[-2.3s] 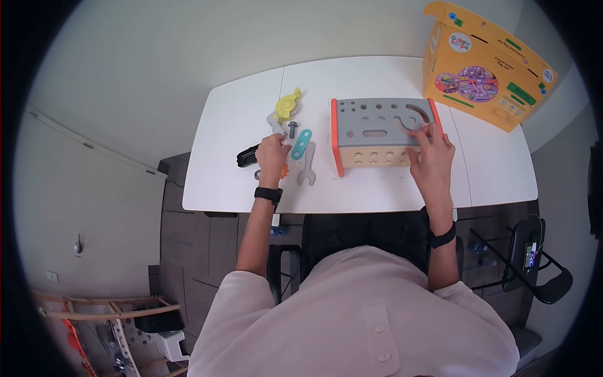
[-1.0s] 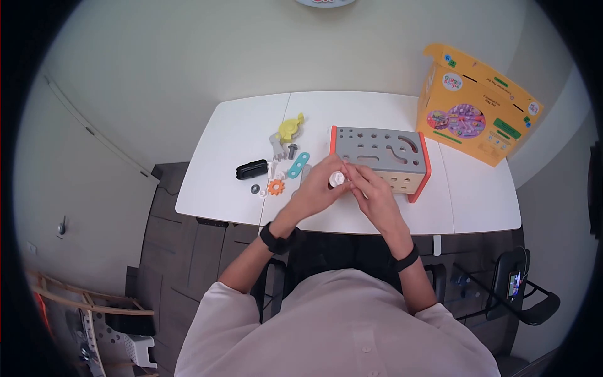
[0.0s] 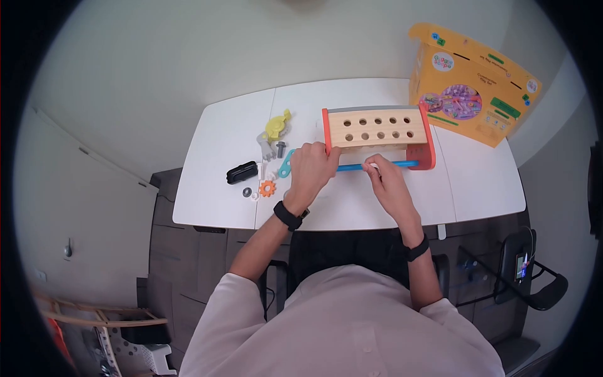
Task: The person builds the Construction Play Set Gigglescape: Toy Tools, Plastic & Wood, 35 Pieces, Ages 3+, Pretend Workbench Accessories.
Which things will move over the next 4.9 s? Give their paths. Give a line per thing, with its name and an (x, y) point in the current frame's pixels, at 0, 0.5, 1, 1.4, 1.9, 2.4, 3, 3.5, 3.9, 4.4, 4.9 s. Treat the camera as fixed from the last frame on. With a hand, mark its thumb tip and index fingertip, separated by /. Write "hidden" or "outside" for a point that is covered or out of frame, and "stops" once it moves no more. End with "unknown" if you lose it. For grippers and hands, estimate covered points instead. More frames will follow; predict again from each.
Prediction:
wooden toy workbench: (377, 137) (376, 151) stops
white plastic bolt: (374, 168) (362, 163) (352, 159) (346, 157) (337, 154) (336, 154) (334, 155) (334, 157) (334, 157) (335, 157) hidden
left hand: (333, 149)/(328, 163) (329, 142)/(315, 153) (312, 142)/(311, 149) (317, 148)/(319, 148) (318, 151)/(323, 152) (324, 155)/(325, 148) (321, 159)/(325, 153) (324, 159)/(326, 157) (324, 158)/(328, 157) (325, 155)/(325, 154) (333, 148)/(330, 147)
right hand: (366, 165)/(370, 166) (355, 160)/(360, 161) (343, 162)/(344, 161) (349, 161)/(347, 152) (342, 151)/(339, 145) (343, 138)/(340, 141) (340, 135)/(336, 141) (338, 159)/(338, 150) (338, 162)/(337, 154) (342, 159)/(339, 152) (427, 118)/(428, 118)

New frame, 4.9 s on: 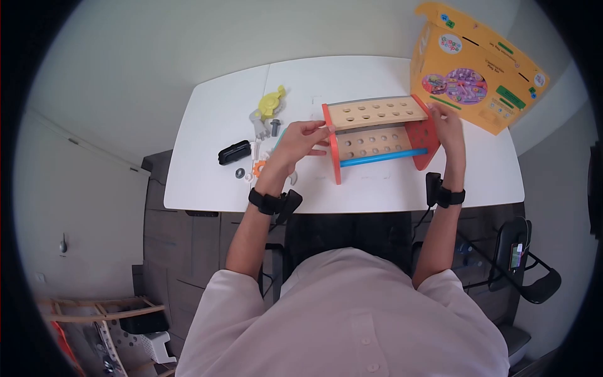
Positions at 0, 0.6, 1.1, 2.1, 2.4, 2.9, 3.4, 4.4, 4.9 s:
wooden toy workbench: (380, 135) (373, 120) (367, 126) stops
orange toy gear: (259, 169) (259, 169) (259, 169) (259, 169) (259, 169) (259, 169) (264, 170) (352, 161) (359, 169)
left hand: (333, 127)/(329, 126) (323, 150)/(318, 117) (321, 157)/(315, 131) (272, 161)/(270, 150) (259, 154)/(257, 144) (262, 165)/(256, 155) (266, 178)/(257, 165) (251, 146)/(248, 136) (260, 150)/(253, 144)
right hand: (433, 101)/(433, 100) (421, 137)/(429, 115) (412, 162)/(417, 133) (431, 137)/(425, 116) (435, 136)/(428, 116) (431, 138)/(424, 123) (421, 139)/(409, 128) (351, 161)/(352, 150) (359, 170)/(362, 160)

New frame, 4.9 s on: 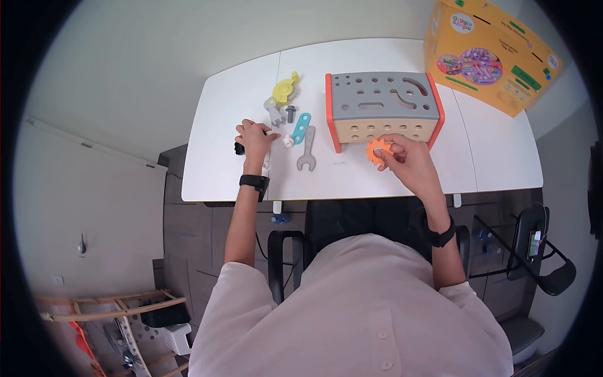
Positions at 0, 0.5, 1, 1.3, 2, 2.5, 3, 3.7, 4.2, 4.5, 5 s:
orange toy gear: (379, 152) (379, 152) (371, 153) (375, 137) (373, 126) stops
long white plastic bolt: (269, 128) (269, 121) (364, 164) (372, 146) (374, 135) stops
short white plastic bolt: (287, 141) (287, 141) (287, 141) (287, 141) (287, 141) (287, 144) (286, 146) (324, 150) (307, 166) (298, 160) (286, 151)
left hand: (277, 137)/(269, 132) (272, 124)/(267, 115) (362, 172)/(372, 161) (373, 159)/(378, 147) (374, 145)/(358, 108) (324, 116)/(322, 100) (289, 151)/(288, 139) (326, 157)/(324, 147) (254, 162)/(250, 155) (255, 166)/(252, 158) (256, 161)/(250, 157)
right hand: (378, 152)/(381, 143) (377, 151)/(376, 140) (381, 160)/(367, 144) (403, 134)/(390, 114) (418, 123)/(398, 102) (415, 123)/(398, 102) (416, 125)/(398, 102) (331, 166)/(326, 150) (312, 172)/(304, 167) (291, 160)/(286, 159) (289, 116)/(288, 109)

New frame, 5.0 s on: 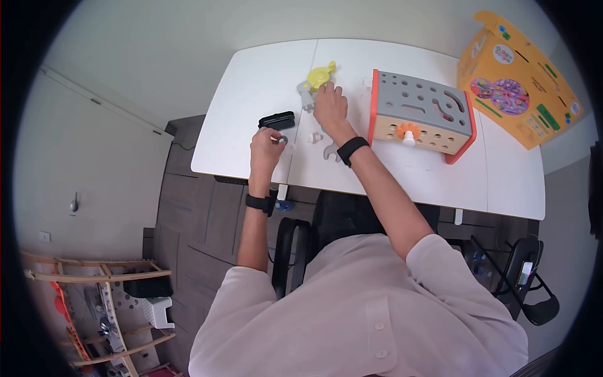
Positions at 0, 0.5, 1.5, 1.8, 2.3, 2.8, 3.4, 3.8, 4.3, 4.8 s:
orange toy gear: (408, 131) (408, 131) (408, 131) (418, 89) stops
long white plastic bolt: (409, 139) (409, 139) (409, 139) (420, 82) (416, 82) stops
gray plastic bolt: (320, 105) (316, 108) (466, 112) (482, 121) (461, 98) (441, 90) (439, 98) stops
gray plastic nut: (282, 140) (285, 132) hidden hidden hidden hidden (427, 128) hidden hidden hidden
left hand: (282, 142)/(277, 137) (290, 133)/(286, 125) (377, 134)/(370, 128) (383, 110)/(372, 121) (378, 100)/(364, 110) (399, 122)/(408, 111) (432, 127)/(438, 122) (430, 119)/(435, 107) (433, 115)/(434, 102) (433, 117)/(431, 102)
right hand: (324, 104)/(323, 96) (320, 111)/(320, 99) (467, 109)/(468, 99) (482, 116)/(482, 105) (463, 102)/(462, 88) (445, 92)/(440, 78) (443, 99)/(442, 93) (442, 98)/(441, 94) (440, 97)/(439, 93) (434, 94)/(439, 92)

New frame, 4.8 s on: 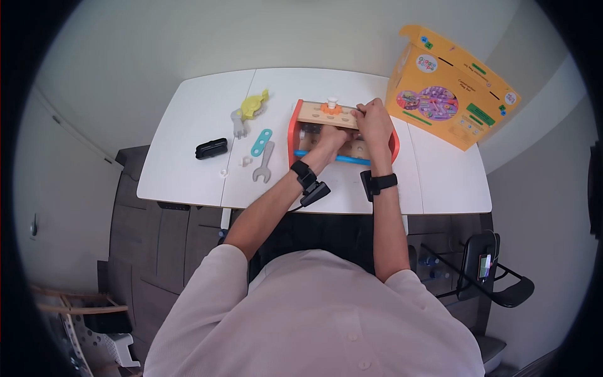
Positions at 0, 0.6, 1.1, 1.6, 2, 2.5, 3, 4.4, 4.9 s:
orange toy gear: (331, 108) (331, 108) (331, 108) (331, 108) (331, 108) (331, 108) (333, 128) (317, 153) (317, 153)
long white plastic bolt: (332, 103) (332, 103) (332, 103) (332, 103) (332, 103) (332, 104) (337, 136) (319, 164) (319, 164)
gray plastic bolt: (356, 113) (355, 114) (356, 114) (357, 115) (358, 113) (358, 114) (366, 134) (350, 159) (350, 159)
left hand: (354, 132)/(353, 118) (344, 134)/(347, 119) (345, 135)/(352, 120) (347, 139)/(353, 125) (355, 145)/(361, 144) (298, 125)/(290, 129) (302, 147)/(296, 132) (233, 177)/(235, 171) (251, 175)/(255, 163)
right hand: (354, 110)/(359, 108) (354, 113)/(359, 112) (354, 115)/(359, 111) (356, 114)/(360, 111) (375, 121)/(377, 107) (389, 125)/(385, 125) (392, 153)/(400, 122) (386, 151)/(375, 138) (390, 152)/(376, 142)

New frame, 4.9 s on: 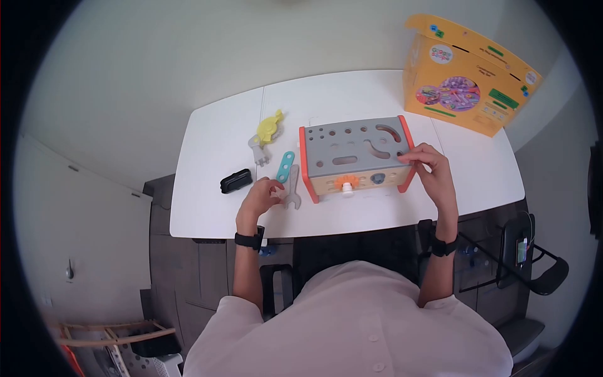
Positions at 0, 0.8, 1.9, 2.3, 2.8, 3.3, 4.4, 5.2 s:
short white plastic bolt: (280, 193) (397, 147) (405, 150) stops
yellow and gray toy saw: (267, 130) (267, 130) (267, 130) (267, 130) (267, 130) (269, 127) (314, 127) (317, 131)
left hand: (280, 203)/(281, 190) (397, 158)/(398, 141) (397, 153)/(408, 141) (399, 164)/(415, 148) (369, 141)/(374, 119) (271, 146)/(258, 141) (317, 133)/(303, 98) (313, 138)/(303, 115)
right hand: (418, 165)/(402, 158) (405, 168)/(411, 144) (407, 171)/(410, 148) (406, 169)/(410, 147) (406, 174)/(417, 143) (397, 173)/(409, 138) (405, 175)/(408, 138) (403, 174)/(409, 138)

